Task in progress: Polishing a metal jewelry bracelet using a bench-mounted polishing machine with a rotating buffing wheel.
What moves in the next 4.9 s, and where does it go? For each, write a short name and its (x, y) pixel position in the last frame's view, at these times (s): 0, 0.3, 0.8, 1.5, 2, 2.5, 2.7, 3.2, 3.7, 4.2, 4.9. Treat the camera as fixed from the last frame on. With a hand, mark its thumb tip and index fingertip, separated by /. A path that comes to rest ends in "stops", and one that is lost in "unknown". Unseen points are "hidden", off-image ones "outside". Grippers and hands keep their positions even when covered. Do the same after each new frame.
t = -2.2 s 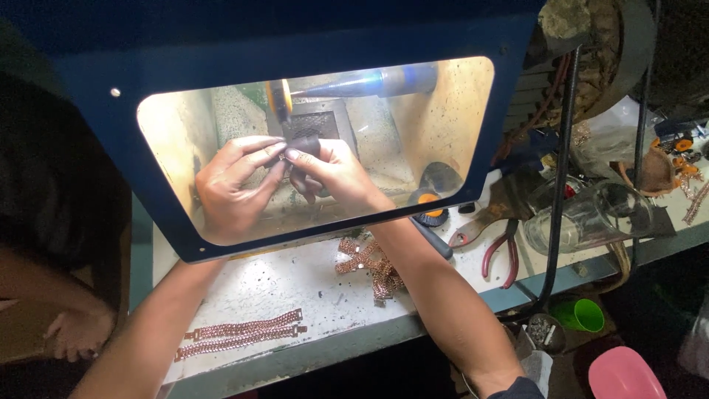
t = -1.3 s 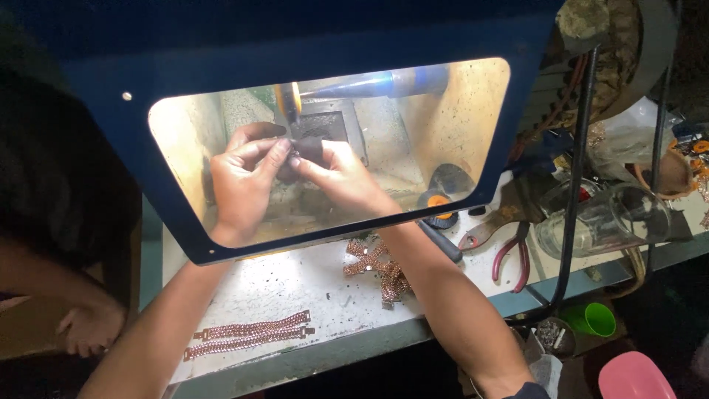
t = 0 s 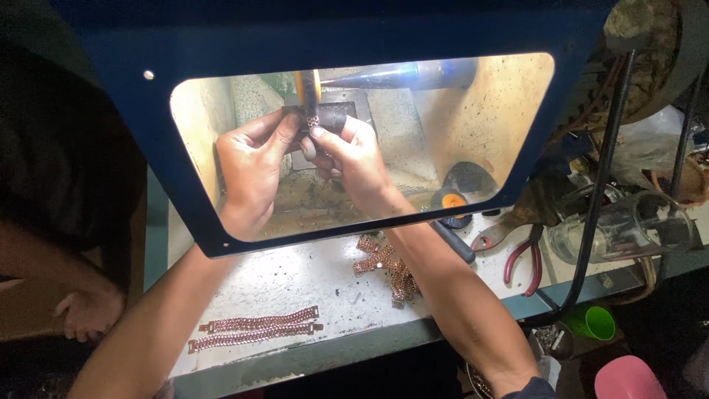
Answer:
rose-gold link bracelet: (312, 125) (312, 123) (309, 123) (309, 122) (315, 133) (315, 138) (314, 138) (312, 139) (309, 141) (313, 142) (311, 136)
left hand: (297, 110)/(294, 104) (297, 111)/(294, 105) (293, 112)/(291, 105) (295, 117)/(291, 106) (309, 144)/(297, 118) (308, 146)/(304, 122) (306, 146)/(304, 125) (306, 146)/(301, 124) (308, 149)/(299, 121) (311, 150)/(301, 119) (308, 140)/(305, 131)
right hand: (309, 127)/(306, 135) (305, 124)/(304, 136) (304, 120)/(307, 135) (304, 123)/(302, 140) (315, 142)/(307, 140) (315, 144)/(306, 138) (314, 146)/(305, 136) (315, 145)/(306, 139) (312, 145)/(305, 138) (319, 145)/(307, 137) (315, 143)/(335, 151)

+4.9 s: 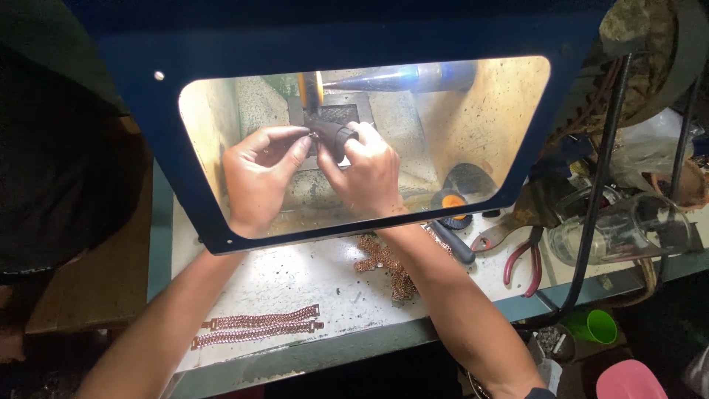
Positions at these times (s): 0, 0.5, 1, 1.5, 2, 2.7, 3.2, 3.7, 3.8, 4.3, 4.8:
rose-gold link bracelet: (314, 136) (327, 142) (318, 131) (324, 119) (321, 120) (310, 138) (316, 142) (322, 138) (324, 133) (318, 132) (316, 128)
left hand: (311, 141)/(308, 131) (306, 138)/(304, 125) (302, 132)/(302, 119) (310, 113)/(301, 101) (306, 114)/(296, 103) (306, 142)/(291, 102) (302, 144)/(285, 99) (295, 129)/(287, 102) (299, 125)/(296, 108) (299, 118)/(297, 109) (296, 116)/(297, 109)
right hand: (318, 143)/(338, 152) (305, 142)/(309, 132) (314, 136)/(313, 139) (322, 116)/(343, 134) (317, 118)/(343, 138) (311, 142)/(314, 150) (324, 150)/(312, 143) (318, 141)/(309, 136) (317, 133)/(308, 130) (310, 134)/(304, 130) (310, 127)/(303, 128)

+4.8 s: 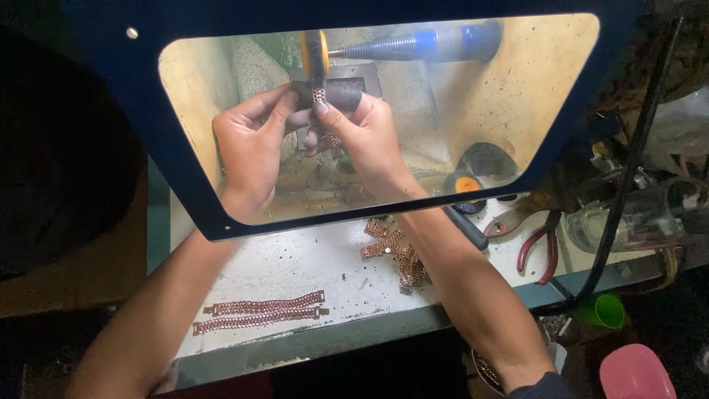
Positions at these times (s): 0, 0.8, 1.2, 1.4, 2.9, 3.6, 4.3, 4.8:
rose-gold link bracelet: (320, 102) (320, 102) (320, 104) (321, 105) (371, 220) (357, 324) (306, 261) (319, 230)
green polishing compound block: (346, 164) (346, 164) (346, 164) (346, 164) (346, 164) (346, 164) (346, 164) (341, 138)
left hand: (298, 88)/(299, 80) (295, 91)/(296, 80) (298, 89)/(297, 79) (297, 91)/(295, 79) (328, 197)/(319, 164) (305, 355)/(307, 337) (284, 268)/(281, 244) (296, 212)/(316, 186)
right hand: (313, 101)/(305, 101) (311, 109)/(302, 112) (311, 111)/(304, 111) (312, 120)/(305, 109) (405, 242)/(401, 250) (431, 313)/(431, 293) (377, 263)/(371, 243) (348, 169)/(347, 152)

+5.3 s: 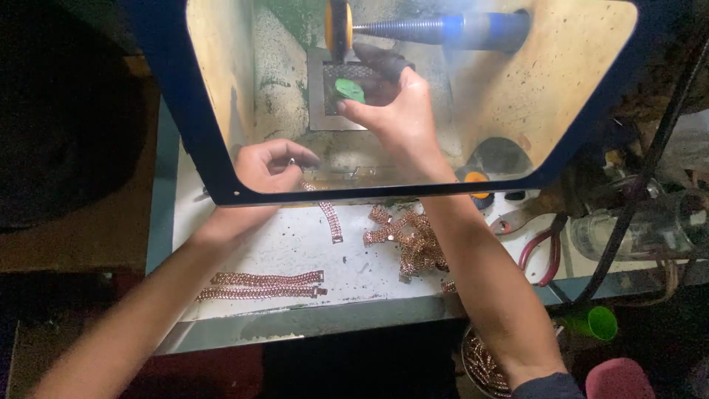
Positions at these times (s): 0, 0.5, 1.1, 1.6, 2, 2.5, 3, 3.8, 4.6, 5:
rose-gold link bracelet: (327, 208) (326, 210) (336, 146) (339, 100) (345, 79) (353, 63) (353, 63) (332, 71) (353, 63) (350, 63)
green polishing compound block: (350, 91) (347, 74) (356, 143) (356, 131) stops
left hand: (294, 171)/(321, 163) (298, 160)/(322, 147) (315, 117)/(325, 89) (333, 102)/(322, 67) (340, 87)/(321, 59) (331, 63)/(317, 48) (323, 61)/(306, 54) (311, 73)/(293, 60) (316, 62)/(292, 60) (309, 61)/(282, 65)
right hand: (336, 109)/(355, 54) (333, 80)/(371, 39) (349, 145)/(362, 124) (334, 107)/(340, 117) (355, 78)/(371, 99) (369, 63)/(372, 71) (365, 71)/(388, 85) (349, 79)/(357, 84) (364, 68)/(389, 86) (361, 73)/(389, 94)

